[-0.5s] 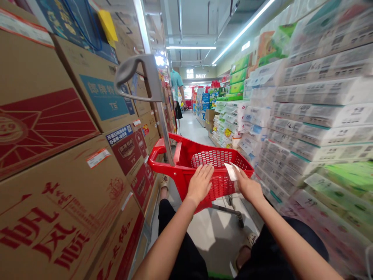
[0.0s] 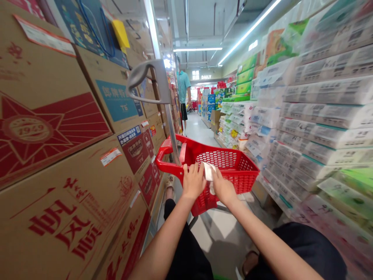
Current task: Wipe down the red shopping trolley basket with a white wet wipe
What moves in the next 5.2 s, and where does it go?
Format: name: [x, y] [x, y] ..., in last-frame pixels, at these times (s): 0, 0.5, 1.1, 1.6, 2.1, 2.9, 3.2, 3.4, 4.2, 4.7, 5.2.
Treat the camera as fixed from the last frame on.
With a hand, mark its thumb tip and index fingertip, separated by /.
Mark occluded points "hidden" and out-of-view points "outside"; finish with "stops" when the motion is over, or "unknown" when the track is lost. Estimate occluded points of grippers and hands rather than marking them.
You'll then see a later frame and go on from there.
red shopping trolley: [207, 167] [207, 166] [208, 167] [207, 165] [208, 165] [211, 166] [215, 167] [216, 165] [218, 167] [220, 165] [223, 165]
white wet wipe: [209, 173] [223, 173] [219, 173] [220, 174] [215, 174] [230, 176] [236, 177] [217, 173] [241, 178] [234, 182] [221, 186]
left hand: [205, 177]/[204, 163] [204, 177]/[205, 162] [205, 178]/[208, 161] [204, 179]/[209, 167] [207, 178]/[210, 167] [206, 177]/[210, 169] [210, 176]/[214, 169] [212, 176]/[215, 168] [211, 173]/[213, 164] [220, 184]/[220, 166] [217, 188]/[216, 167]
right hand: [217, 181]/[212, 168] [229, 178]/[223, 167] [223, 174]/[218, 167] [229, 177]/[222, 166] [222, 180]/[216, 166] [238, 182]/[232, 168] [242, 183]/[238, 169] [223, 182]/[219, 167] [249, 189]/[244, 172] [244, 193]/[238, 179] [230, 194]/[224, 181]

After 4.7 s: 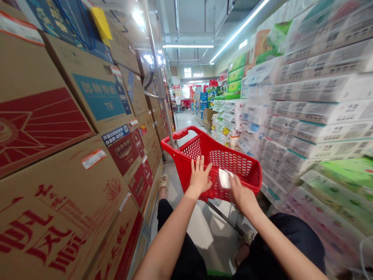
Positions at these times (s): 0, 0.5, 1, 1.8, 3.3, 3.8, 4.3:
white wet wipe: [225, 179] [212, 184] [223, 197] [242, 190] [242, 181] [220, 188] [234, 182]
left hand: [211, 181]/[212, 164] [209, 185]/[207, 166] [207, 183]/[209, 166] [208, 192]/[217, 177] [220, 200]/[217, 180] [218, 199]/[218, 182] [218, 202]/[219, 183]
right hand: [235, 189]/[229, 175] [221, 191]/[216, 179] [237, 211]/[227, 193] [251, 201]/[244, 182] [248, 183]/[245, 169] [229, 193]/[224, 189] [241, 186]/[235, 181]

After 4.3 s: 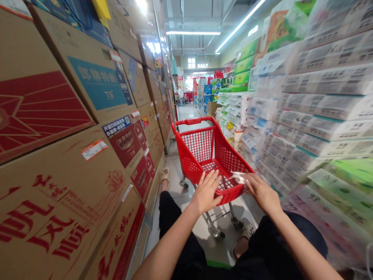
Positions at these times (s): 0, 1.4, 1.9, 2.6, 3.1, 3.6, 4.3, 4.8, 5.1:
white wet wipe: [238, 178] [242, 178] [224, 187] [218, 189] [219, 175] [219, 181] [205, 186] [215, 177] [223, 169]
left hand: [221, 198]/[223, 178] [228, 198]/[224, 171] [220, 193]/[215, 172] [210, 187]/[205, 176] [217, 196]/[213, 183] [217, 196]/[213, 194] [213, 197]/[206, 188] [215, 187]/[210, 179] [211, 189]/[205, 173]
right hand: [246, 182]/[240, 177] [251, 184]/[245, 176] [240, 194]/[229, 185] [229, 194]/[222, 190] [227, 173]/[222, 171] [226, 179]/[220, 176] [209, 189]/[204, 184] [220, 178]/[214, 174] [227, 169]/[222, 164]

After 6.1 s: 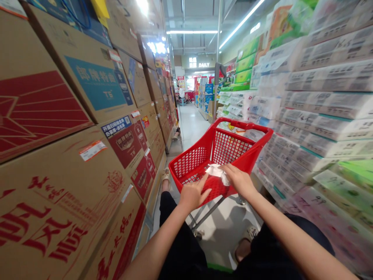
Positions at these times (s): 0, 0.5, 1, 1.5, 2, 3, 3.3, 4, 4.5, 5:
white wet wipe: [217, 173] [216, 173] [230, 163] [231, 161] [233, 159] [242, 159] [233, 166] [247, 156] [236, 160] [221, 172]
left hand: [209, 190]/[206, 174] [206, 186]/[206, 175] [206, 187]/[207, 175] [206, 187]/[210, 175] [224, 183]/[221, 166] [227, 182]/[227, 165] [229, 182]/[228, 166] [227, 184]/[229, 167] [223, 185]/[225, 169] [214, 187]/[214, 173]
right hand: [226, 175]/[219, 170] [224, 176]/[218, 170] [236, 166]/[231, 161] [240, 166]/[233, 160] [241, 162]/[235, 157] [253, 163]/[246, 156] [246, 171]/[237, 163] [259, 160]/[251, 151] [247, 165]/[239, 157] [233, 175]/[223, 166]

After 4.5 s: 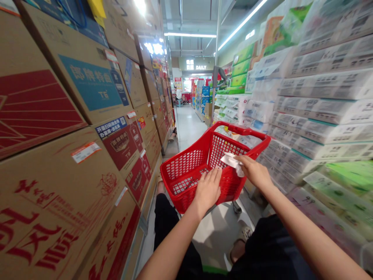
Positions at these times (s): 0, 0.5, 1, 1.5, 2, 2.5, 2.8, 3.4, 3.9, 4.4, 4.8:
white wet wipe: [232, 162] [217, 173] [214, 176] [208, 180] [211, 179] [218, 175] [215, 178] [208, 179] [211, 187] [219, 183] [235, 182]
left hand: [219, 187]/[221, 170] [210, 189]/[210, 175] [211, 189]/[210, 169] [205, 187]/[201, 173] [206, 189]/[207, 177] [208, 192]/[205, 189] [209, 191]/[205, 190] [206, 195]/[205, 184] [211, 194]/[206, 184] [207, 186]/[207, 181] [212, 191]/[211, 184]
right hand: [242, 166]/[234, 158] [229, 176]/[219, 168] [224, 181]/[215, 172] [219, 185]/[209, 175] [223, 184]/[213, 174] [229, 180]/[220, 171] [228, 183]/[217, 173] [220, 183]/[211, 175] [221, 191]/[212, 184] [230, 194]/[222, 185] [248, 193]/[239, 180]

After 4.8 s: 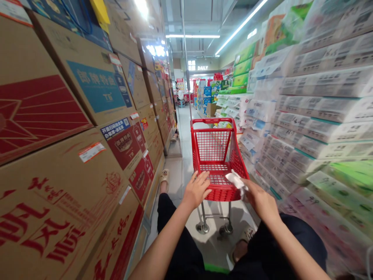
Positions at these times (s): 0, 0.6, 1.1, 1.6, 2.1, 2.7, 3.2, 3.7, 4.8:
red shopping trolley: [217, 159] [213, 158] [214, 159] [212, 160] [210, 161] [206, 166] [206, 166] [208, 167] [211, 166]
white wet wipe: [236, 181] [232, 181] [229, 186] [238, 181] [248, 180] [244, 175] [231, 172] [248, 174] [238, 174]
left hand: [213, 190]/[212, 183] [219, 194]/[219, 186] [229, 193]/[227, 183] [229, 181]/[231, 175] [229, 181]/[231, 171] [227, 184]/[233, 172] [224, 185]/[228, 169] [224, 187]/[231, 170] [216, 184]/[220, 168]
right hand: [248, 192]/[240, 179] [245, 191]/[237, 179] [239, 196]/[231, 183] [250, 192]/[243, 180] [260, 192]/[251, 179] [257, 190]/[250, 174] [240, 186]/[232, 171] [253, 185]/[251, 173] [248, 187]/[243, 171]

